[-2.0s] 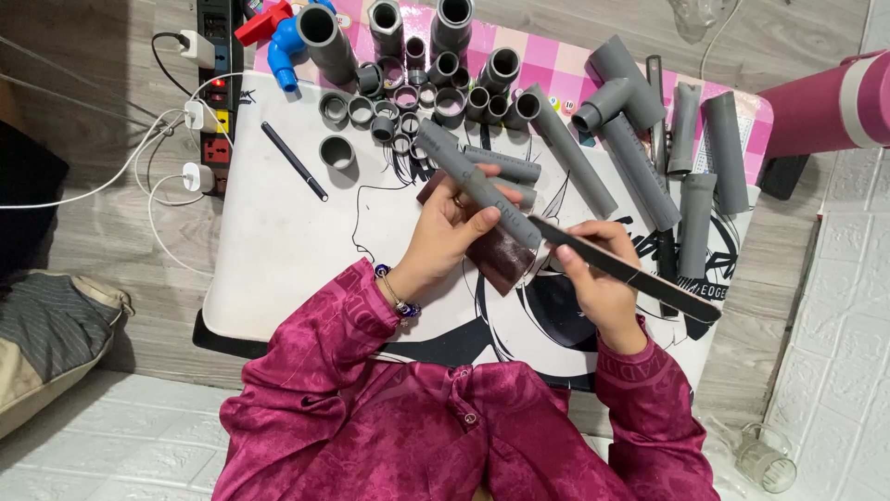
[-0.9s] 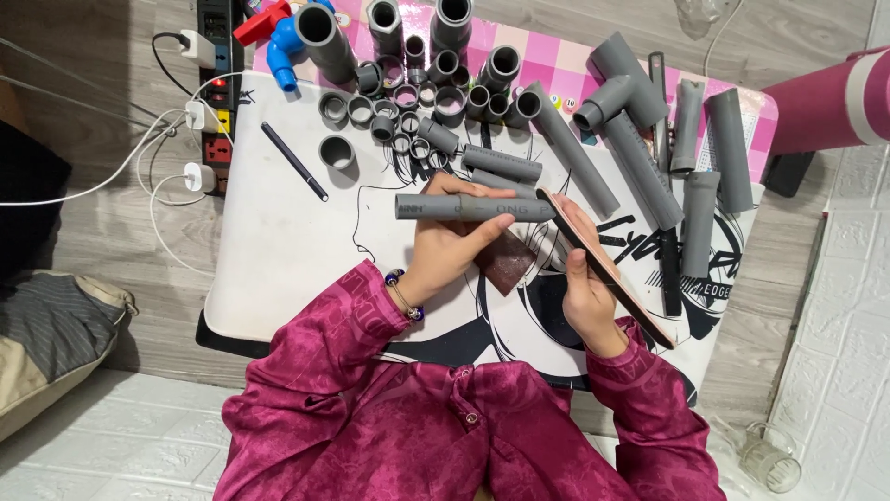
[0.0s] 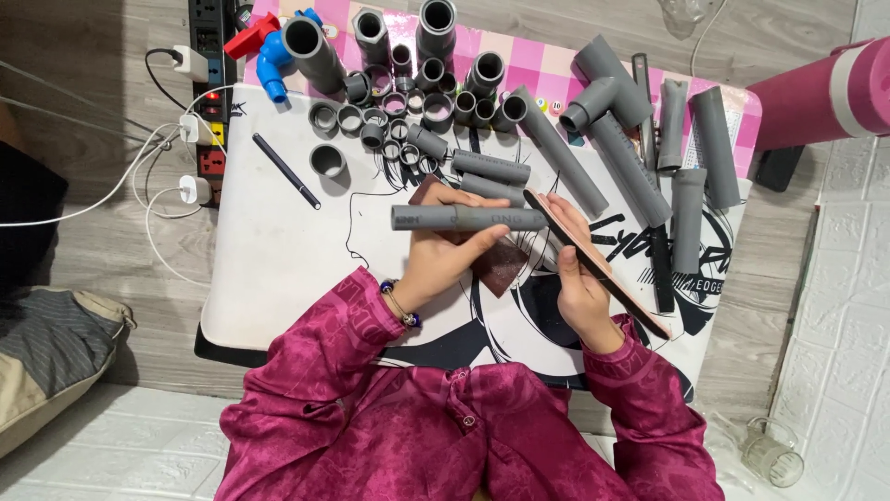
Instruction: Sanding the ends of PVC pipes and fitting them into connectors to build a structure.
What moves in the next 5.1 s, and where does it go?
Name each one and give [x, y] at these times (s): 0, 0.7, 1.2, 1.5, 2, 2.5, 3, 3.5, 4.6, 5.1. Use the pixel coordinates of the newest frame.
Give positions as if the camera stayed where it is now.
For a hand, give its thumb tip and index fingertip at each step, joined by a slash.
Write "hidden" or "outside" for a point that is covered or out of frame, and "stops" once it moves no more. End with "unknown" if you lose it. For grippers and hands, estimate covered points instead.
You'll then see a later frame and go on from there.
gray PVC pipe with tapered end: [469, 218] [475, 195] [502, 216] [502, 217] [496, 214] [516, 267] [498, 285] [498, 282] [363, 262] hidden
long black nail file: [597, 264] [687, 277] [573, 325] [579, 320] [587, 310] [668, 292] [648, 286] [619, 254] [723, 271] [692, 240]
left hand: [509, 232]/[476, 209] [486, 218]/[476, 150] [508, 251]/[506, 174] [512, 255]/[511, 180] [508, 252]/[505, 175] [423, 273]/[546, 250] [519, 258]/[538, 254] [515, 248]/[526, 240] [357, 281]/[384, 252] unknown
right hand: [564, 245]/[546, 202] [665, 239]/[645, 227] [507, 307]/[552, 284] [512, 297]/[558, 281] [521, 298]/[559, 266] [588, 287]/[572, 256] [611, 258]/[571, 237] [592, 241]/[565, 209] [718, 252]/[710, 203] [685, 220]/[664, 182]

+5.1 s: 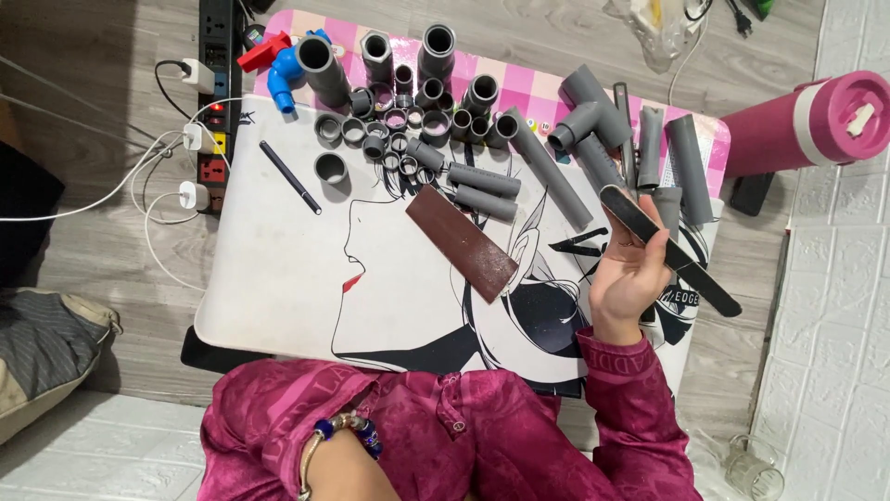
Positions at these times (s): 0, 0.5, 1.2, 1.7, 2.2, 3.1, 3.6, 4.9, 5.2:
long black nail file: [672, 252] [663, 250] [590, 281] [578, 301] [640, 278] [624, 308] [583, 302] [539, 317] [614, 258]
right hand: [664, 233]/[644, 199] [656, 233]/[637, 202] [546, 259]/[533, 236] [547, 270]/[569, 228] [591, 276]/[569, 285] [569, 298]/[548, 302] [563, 286]/[561, 234] [519, 284]/[539, 239] [595, 252]/[595, 210]

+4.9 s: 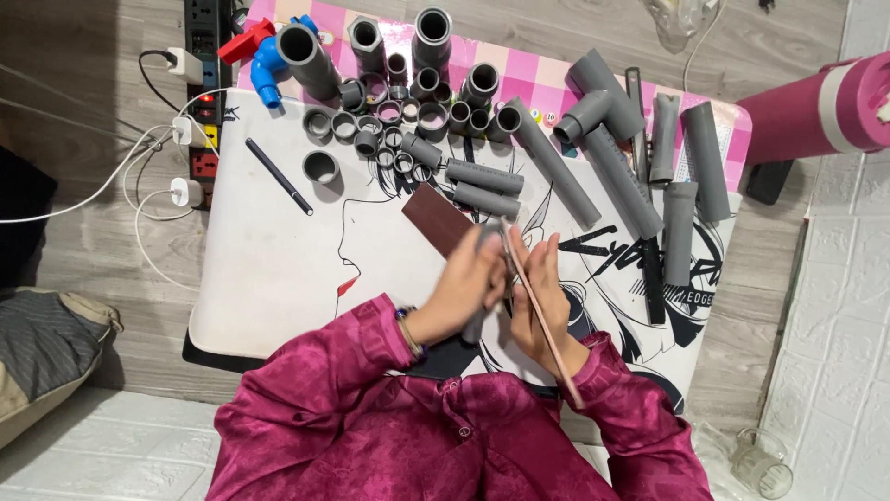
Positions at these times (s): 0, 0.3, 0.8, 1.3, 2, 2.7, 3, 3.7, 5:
gray PVC pipe with tapered end: [481, 283] [481, 291] [497, 300] [470, 268] [495, 293] [493, 300] [496, 289] [482, 274] [494, 319]
long black nail file: [542, 316] [623, 254] [594, 292] [626, 310] [561, 296] [632, 257] [554, 316] [569, 325] [570, 264]
left hand: [489, 241]/[507, 237] [492, 237]/[511, 268] [513, 256]/[529, 281] [472, 216]/[493, 234] [504, 256]/[518, 263] [511, 261]/[525, 265] [511, 271]/[516, 257] [491, 249]/[498, 240] [533, 297]/[503, 328]
right hand: [521, 281]/[543, 234] [602, 248]/[603, 202] [569, 278]/[562, 229] [591, 287]/[594, 234] [536, 272]/[542, 222] [602, 242]/[595, 224] [515, 290]/[522, 291] [530, 297]/[530, 288] [564, 268]/[553, 263]

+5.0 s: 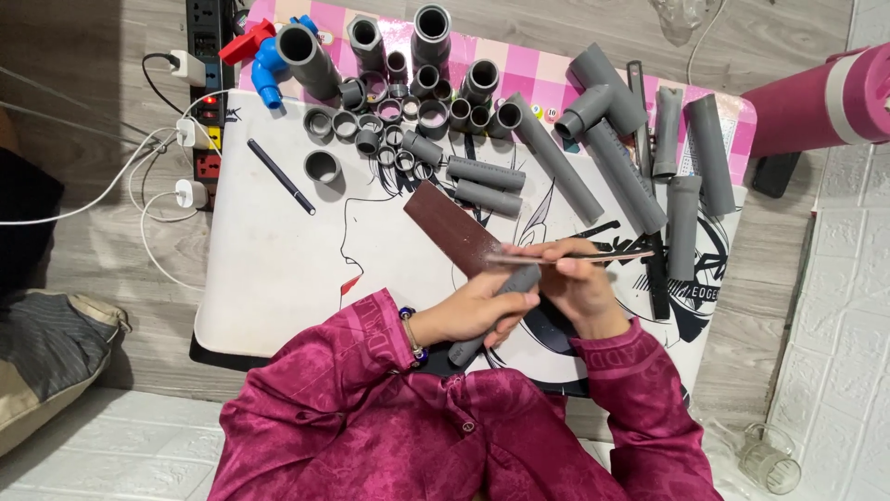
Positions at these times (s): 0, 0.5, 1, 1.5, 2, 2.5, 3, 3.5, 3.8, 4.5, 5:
gray PVC pipe with tapered end: [494, 315] [494, 317] [493, 293] [497, 310] [499, 311] [503, 312] [495, 301] [488, 301] [495, 292] [556, 240] [553, 260]
long black nail file: [570, 259] [583, 256] [659, 230] [578, 281] [587, 273] [588, 274] [609, 205] [562, 208] stops
left hand: [533, 293]/[503, 324] [530, 302]/[550, 296] [521, 275]/[517, 283] [520, 284]/[530, 287] [519, 284]/[533, 282] [521, 283]/[533, 282] [502, 242]/[516, 298] [495, 232]/[495, 296] [477, 225]/[521, 267] [486, 291]/[475, 241] [487, 292]/[474, 237]
right hand: [565, 264]/[554, 258] [570, 268]/[559, 264] [673, 210]/[649, 188] [538, 264]/[535, 248] [536, 257]/[543, 243] [535, 257]/[540, 245] [577, 224]/[609, 192] [559, 233]/[554, 226] [515, 291]/[524, 255] [519, 251]/[514, 247] [517, 258]/[502, 250]

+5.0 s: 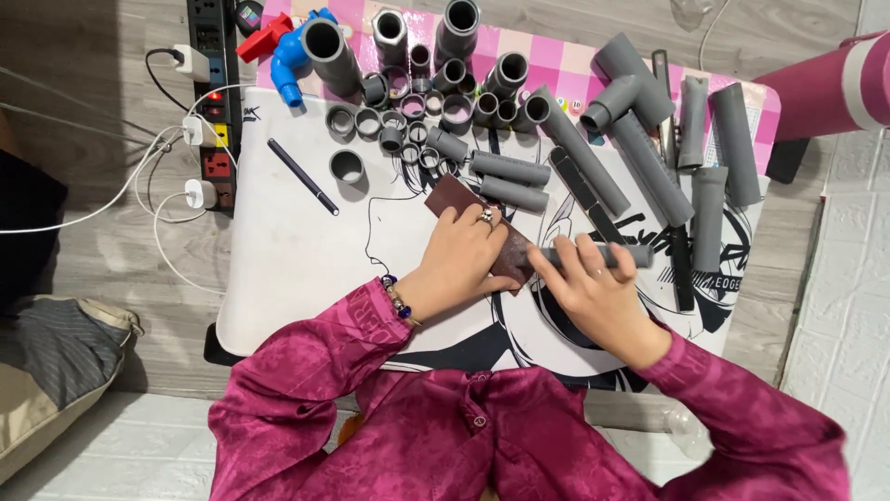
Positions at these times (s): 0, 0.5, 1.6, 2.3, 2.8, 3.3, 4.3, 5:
gray PVC pipe with tapered end: [587, 256] [575, 249] [581, 257] [586, 264] [600, 274] [621, 269] [600, 268] [613, 241]
right hand: [549, 254]/[532, 246] [539, 249]/[527, 237] [550, 246]/[536, 237] [553, 247]/[542, 242] [562, 260]/[545, 254] [577, 260]/[579, 245] [563, 261]/[560, 257] [571, 231]/[568, 218]

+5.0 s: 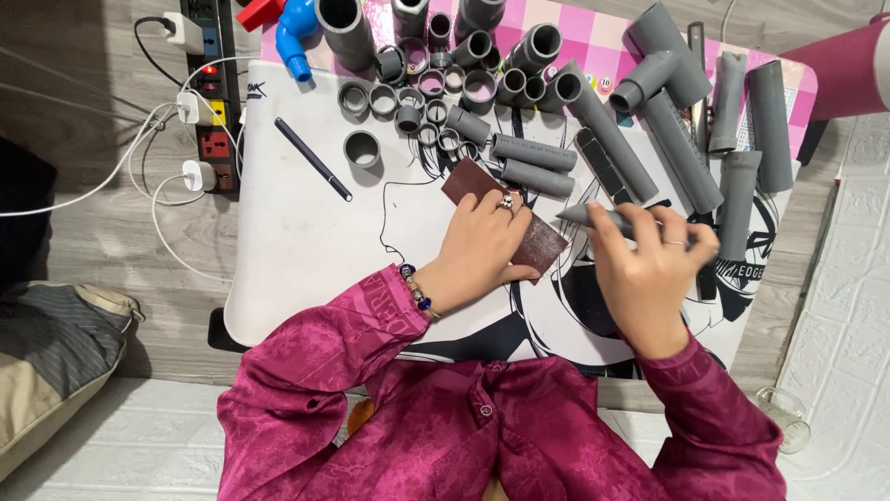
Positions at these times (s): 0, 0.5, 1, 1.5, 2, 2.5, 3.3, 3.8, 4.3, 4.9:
gray PVC pipe with tapered end: [636, 227] [647, 227] [598, 252] [607, 254] [637, 234] [619, 257] [603, 258] [611, 281] [637, 251] [597, 250]
left hand: [532, 276]/[522, 215] [534, 276]/[523, 213] [533, 276]/[523, 215] [532, 276]/[524, 215] [531, 277]/[522, 216] [531, 275]/[522, 215] [533, 275]/[523, 213] [533, 276]/[523, 214] [535, 279]/[526, 218] [564, 291]/[570, 208]
right hand: [591, 217]/[588, 204] [608, 218]/[598, 207] [561, 235]/[560, 222] [562, 240]/[567, 225] [584, 222]/[586, 212] [564, 241]/[567, 240] [558, 235]/[569, 241] [570, 257]/[573, 255] [602, 246]/[603, 233] [594, 257]/[567, 248]

